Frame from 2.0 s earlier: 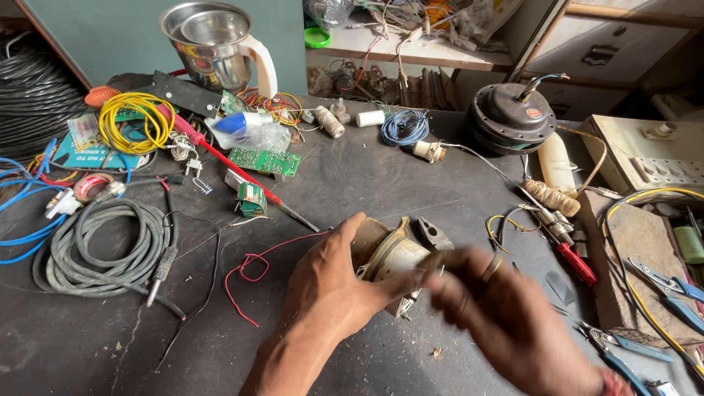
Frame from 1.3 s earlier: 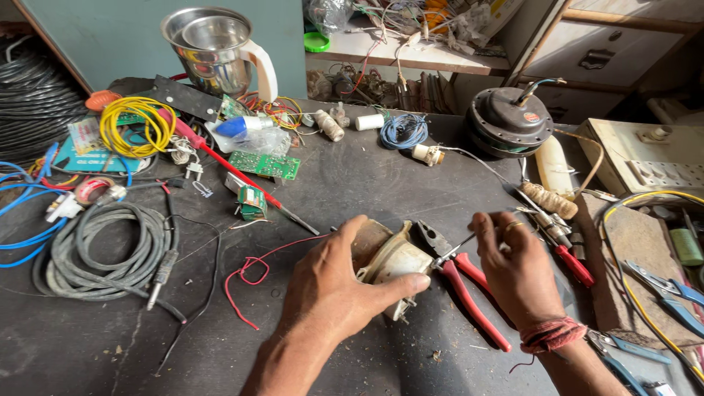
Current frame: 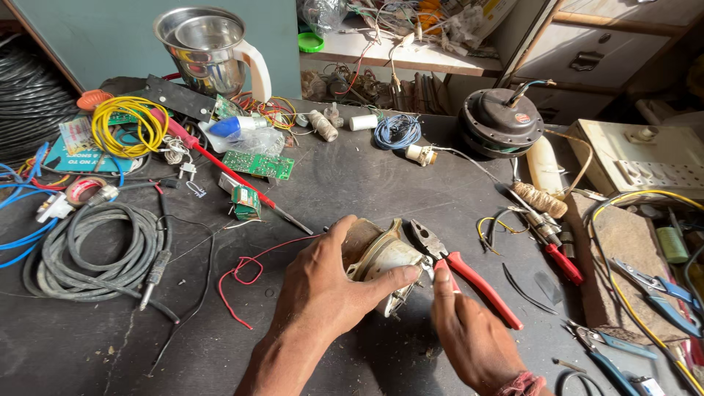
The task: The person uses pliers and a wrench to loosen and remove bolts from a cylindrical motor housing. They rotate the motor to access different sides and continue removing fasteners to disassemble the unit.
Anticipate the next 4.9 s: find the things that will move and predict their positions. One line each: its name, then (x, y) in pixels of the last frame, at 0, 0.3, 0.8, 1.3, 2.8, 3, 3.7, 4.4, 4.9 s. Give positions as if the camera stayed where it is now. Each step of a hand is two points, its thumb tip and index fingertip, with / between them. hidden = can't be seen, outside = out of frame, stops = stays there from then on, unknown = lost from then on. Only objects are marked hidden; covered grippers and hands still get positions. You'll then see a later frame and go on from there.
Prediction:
small silver wrench: (435, 275) (426, 280) (430, 279) (456, 270) (424, 296) (423, 297) (421, 292) (390, 340) (400, 295)
left hand: (414, 278)/(346, 217) (413, 279)/(346, 218) (415, 278)/(347, 219) (380, 263)/(340, 223) (331, 222)/(338, 236) (330, 195)/(322, 206) (402, 250)/(378, 231) (394, 243)/(380, 230) (396, 246)/(380, 230)
right hand: (439, 314)/(442, 267) (436, 285)/(438, 349) (440, 281)/(433, 337) (468, 282)/(462, 281) (437, 301)/(429, 305) (433, 300)/(428, 297) (437, 295)/(428, 287) (400, 324)/(383, 344) (402, 306)/(401, 292)

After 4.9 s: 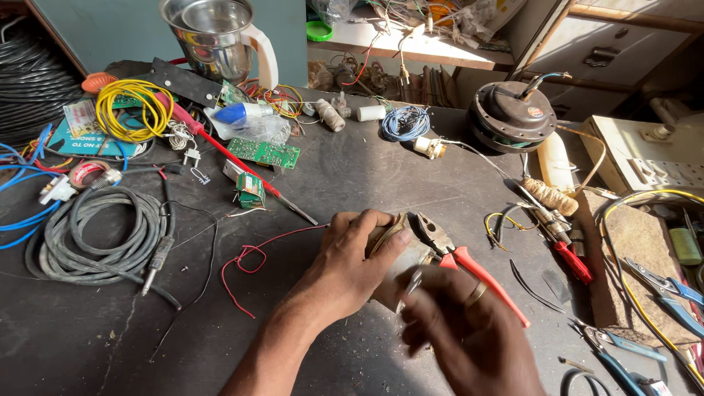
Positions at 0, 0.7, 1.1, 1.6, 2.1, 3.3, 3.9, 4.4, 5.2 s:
beige cylindrical motor housing: (393, 262) (394, 265) (394, 266) (397, 267) (396, 258) (402, 268) (403, 270) (401, 268) (383, 252)
small silver wrench: (411, 288) (433, 285) (409, 322) (402, 325) hidden (437, 287) (417, 306) (406, 337) (447, 312)
left hand: (408, 238)/(392, 222) (408, 239)/(391, 220) (408, 242)/(391, 224) (407, 245)/(387, 226) (411, 245)/(388, 233) (414, 244)/(392, 224) (402, 235)/(386, 231) (398, 231)/(384, 231) (373, 200)/(361, 214)
right hand: (413, 299)/(412, 285) (444, 275)/(453, 290) (411, 355)/(414, 325) (403, 310)/(379, 354) (439, 259)/(414, 307) (448, 270)/(453, 276) (410, 320)/(438, 339) (421, 314)/(401, 339) (463, 317)/(447, 325)

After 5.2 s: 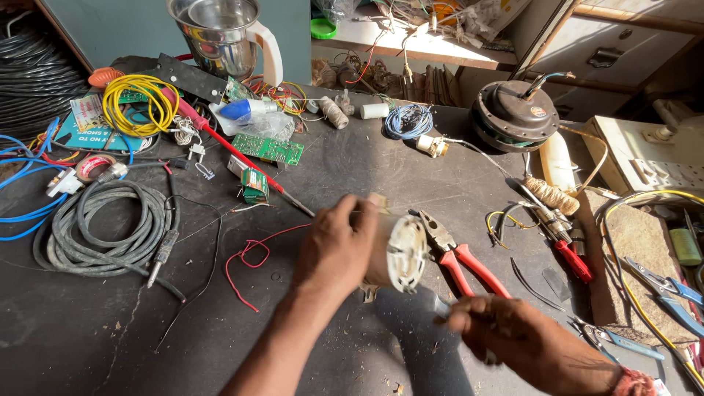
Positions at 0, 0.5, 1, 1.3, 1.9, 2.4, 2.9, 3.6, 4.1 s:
small silver wrench: (445, 309) (432, 299) (428, 293) (420, 288) (413, 320) (382, 305) (435, 262) (448, 312) (439, 304)
right hand: (461, 314)/(446, 322) (439, 302)/(433, 305) (434, 287)/(436, 306) (430, 286)/(430, 303) (418, 302)/(401, 317) (383, 312)/(381, 296) (454, 251)/(450, 254) (411, 296)/(418, 278) (409, 281)/(422, 281)

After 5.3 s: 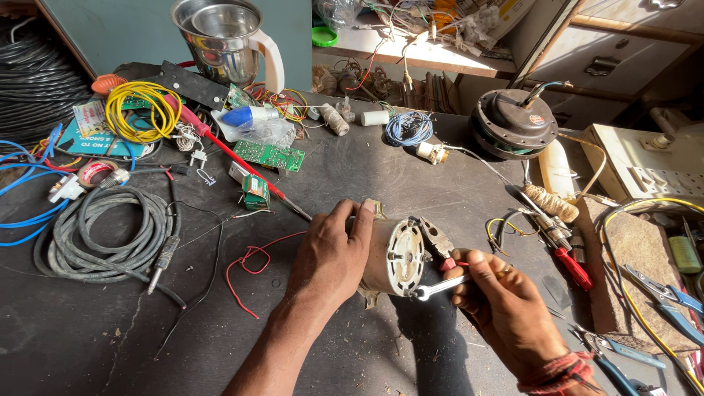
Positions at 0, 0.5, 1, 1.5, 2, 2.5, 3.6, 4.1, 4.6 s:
beige cylindrical motor housing: (384, 255) (383, 257) (383, 258) (385, 258) (386, 259) (396, 272) (394, 267) (384, 263) (382, 260)
small silver wrench: (445, 285) (436, 283) (432, 276) (424, 314) (398, 319) (432, 319) (435, 291) (431, 302) (410, 315)
left hand: (369, 208)/(360, 219) (373, 206)/(361, 217) (372, 207)/(361, 218) (371, 207)/(360, 216) (370, 211)/(359, 216) (393, 225)/(380, 218) (388, 225)/(372, 219) (374, 205)/(363, 215) (373, 206)/(360, 218)
right hand: (479, 261)/(457, 262) (468, 255)/(444, 259) (458, 242)/(438, 242) (431, 320)/(437, 304) (361, 345)/(353, 349) (439, 257)/(437, 254) (450, 252)/(450, 270) (450, 281)/(455, 271) (407, 331)/(431, 375)

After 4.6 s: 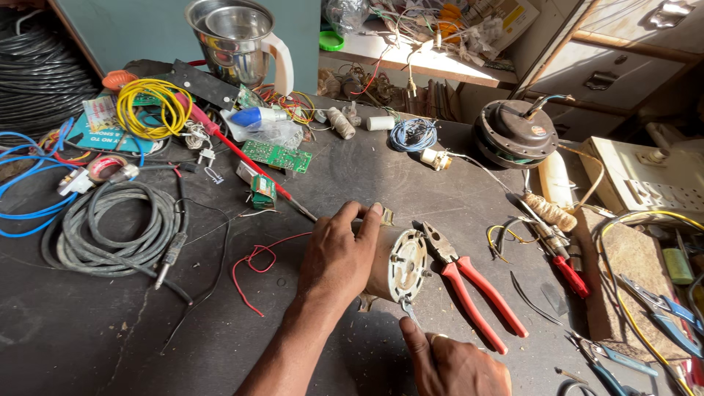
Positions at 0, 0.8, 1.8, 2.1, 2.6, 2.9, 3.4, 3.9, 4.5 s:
beige cylindrical motor housing: (388, 262) (389, 261) (402, 266) (389, 257) (381, 261) stops
small silver wrench: (412, 317) (408, 316) (437, 272) (439, 271) (441, 288) (441, 281) (440, 297) (454, 278) (433, 280)
left hand: (381, 209)/(367, 221) (378, 211)/(362, 225) (402, 215)/(377, 223) (427, 252)/(369, 227) (405, 251)/(372, 227) (400, 255)/(373, 225) (407, 259)/(373, 223) (401, 251)/(368, 220) (402, 257)/(368, 219)
right hand: (410, 332)/(432, 376) (395, 319)/(395, 377) (439, 282)/(440, 271) (441, 281)/(431, 273) (457, 294)/(450, 282) (455, 293)/(451, 284) (426, 298)/(430, 280) (466, 293)/(455, 272) (444, 290)/(429, 273)

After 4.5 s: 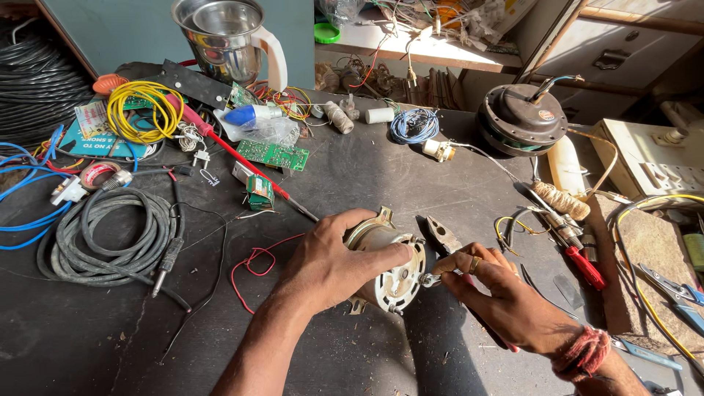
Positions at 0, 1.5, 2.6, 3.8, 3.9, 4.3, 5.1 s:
beige cylindrical motor housing: (384, 264) (388, 266) (391, 265) (382, 255) (384, 259) (384, 270) (364, 262)
small silver wrench: (438, 278) (447, 262) (448, 259) (448, 302) (448, 306) (438, 277) (408, 290)
left hand: (404, 258)/(368, 217) (413, 266)/(376, 224) (413, 270)/(381, 225) (405, 248)/(369, 217) (410, 263)/(376, 215) (406, 274)/(379, 224) (385, 245)/(361, 230)
right hand: (450, 290)/(434, 271) (473, 226)/(461, 245) (469, 229)/(467, 241) (393, 330)/(389, 310) (400, 302)/(405, 279) (458, 243)/(465, 258) (412, 307)/(452, 336)

